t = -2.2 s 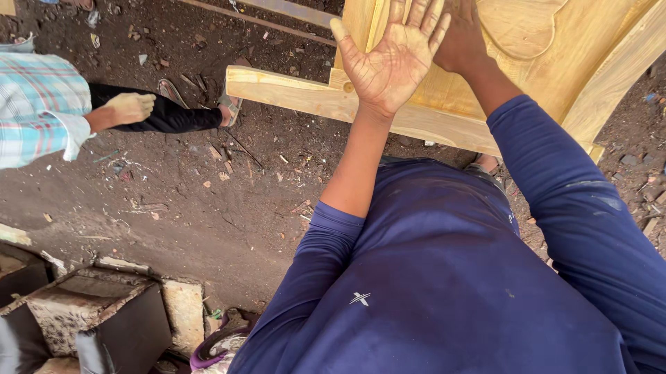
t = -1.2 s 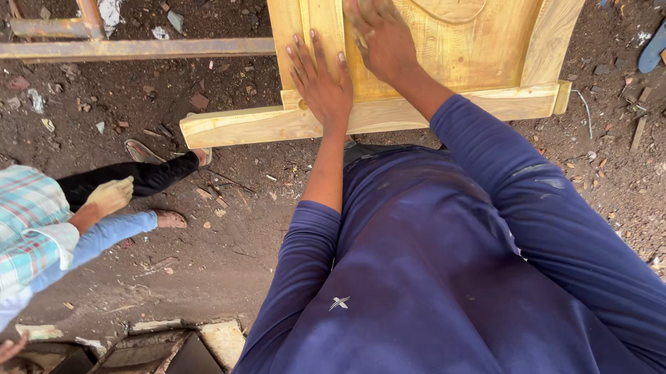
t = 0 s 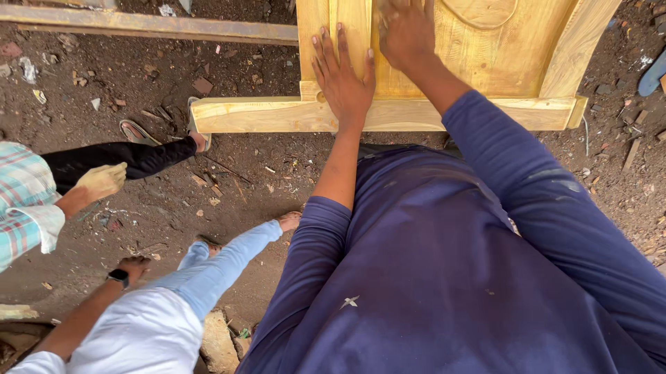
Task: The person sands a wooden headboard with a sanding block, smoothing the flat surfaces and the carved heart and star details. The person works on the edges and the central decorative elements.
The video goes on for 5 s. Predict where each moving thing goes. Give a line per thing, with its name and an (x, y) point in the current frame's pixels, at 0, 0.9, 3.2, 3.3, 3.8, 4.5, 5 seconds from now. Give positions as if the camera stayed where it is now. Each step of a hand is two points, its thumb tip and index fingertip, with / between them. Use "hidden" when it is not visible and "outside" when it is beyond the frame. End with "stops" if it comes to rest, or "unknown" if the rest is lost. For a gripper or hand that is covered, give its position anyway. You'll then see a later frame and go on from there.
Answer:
reddish sandpaper sanding block: (385, 19) (398, 55) outside outside outside outside outside
right hand: (381, 35)/(379, 4) (398, 91)/(387, 60) (467, 24)/outside (466, 35)/outside (495, 8)/outside outside (497, 9)/outside

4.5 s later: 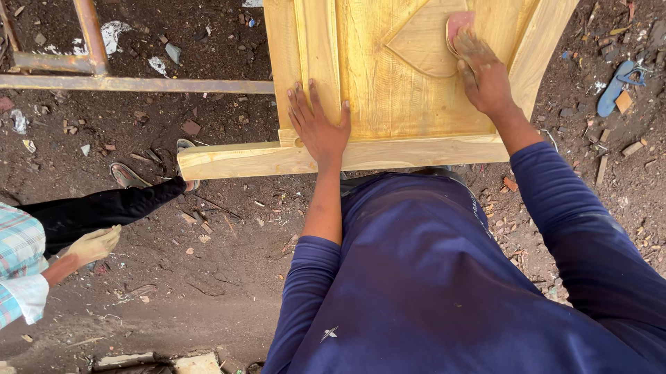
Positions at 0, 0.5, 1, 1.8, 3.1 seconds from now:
reddish sandpaper sanding block: (460, 30) (457, 26) (431, 88) (469, 133) (390, 148)
right hand: (461, 51)/(455, 30) (448, 61)/(450, 34) (423, 119)/(423, 96) (477, 143)/(476, 142) (380, 163)/(368, 146)

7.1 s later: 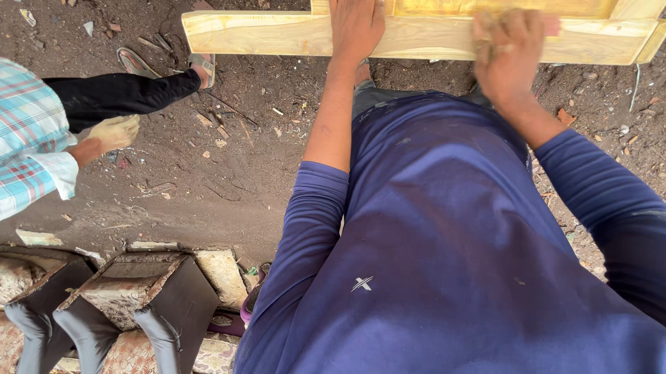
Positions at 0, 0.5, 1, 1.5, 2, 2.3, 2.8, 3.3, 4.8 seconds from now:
reddish sandpaper sanding block: (517, 26) (562, 30) (547, 26) (521, 38) (614, 71) (600, 75) (607, 64) (579, 26) (645, 57)
right hand: (486, 43)/(481, 20) (527, 47)/(521, 30) (509, 49)/(499, 31) (507, 50)/(497, 35) (602, 58)/(635, 57) (603, 73)/(634, 72) (601, 56)/(620, 46) (568, 57)/(579, 36) (655, 48)/(632, 47)

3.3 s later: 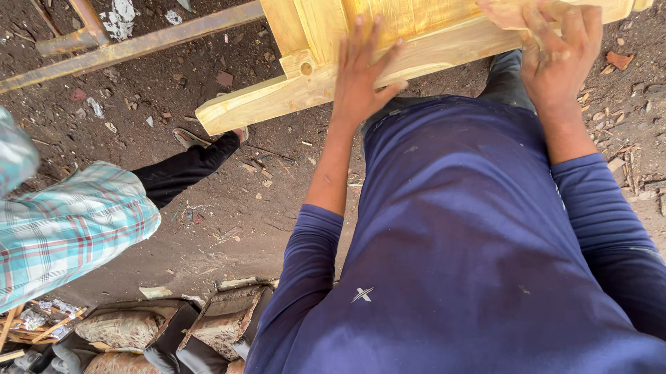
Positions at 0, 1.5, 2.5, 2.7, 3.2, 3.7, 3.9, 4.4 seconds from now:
reddish sandpaper sanding block: (526, 14) outside outside outside outside outside outside outside
left hand: (398, 79)/(390, 38) (378, 29)/(329, 12) (379, 20)/(343, 3) (390, 21)/(354, 5) (393, 18)/(354, 6) (392, 19)/(357, 7) (394, 18)/(358, 7) (396, 20)/(357, 13)
right hand: (527, 45)/(529, 23) outside (621, 28)/outside (653, 21)/outside unknown

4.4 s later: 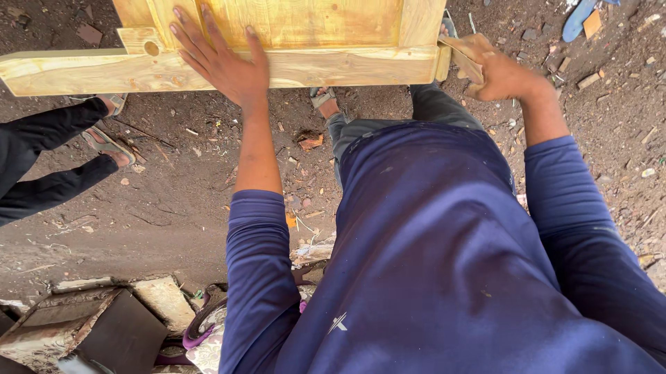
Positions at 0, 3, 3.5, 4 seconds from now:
reddish sandpaper sanding block: (467, 54) (455, 45) (445, 37) (455, 45)
right hand: (469, 93)/(448, 42) (464, 47)/(443, 37) (463, 55)/(435, 44) (470, 55)/(454, 47)

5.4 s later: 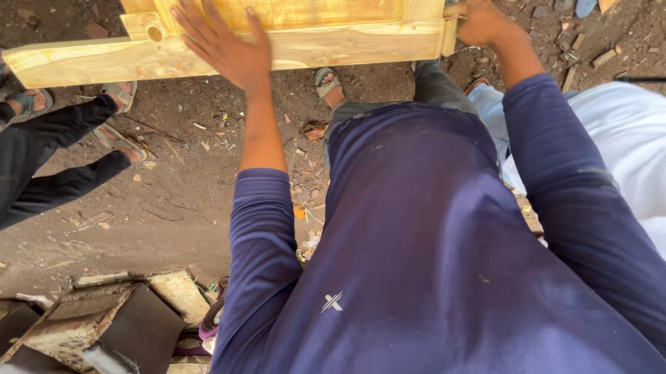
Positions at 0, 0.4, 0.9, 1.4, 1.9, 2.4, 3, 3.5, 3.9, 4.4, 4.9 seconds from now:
reddish sandpaper sanding block: (455, 11) (455, 13) (459, 11) (453, 20) (447, 30) (460, 20) (459, 22) (473, 16) (461, 39) (457, 44) (462, 22)
right hand: (466, 33)/(445, 18) (466, 30)/(462, 11) (470, 29)/(452, 11) (452, 33)/(458, 10) (441, 26)/(443, 16) (458, 15)/(459, 23) (449, 34)/(448, 16) (496, 12)/(486, 19) (469, 37)/(462, 40) (467, 36)/(458, 45) (468, 26)/(446, 26)

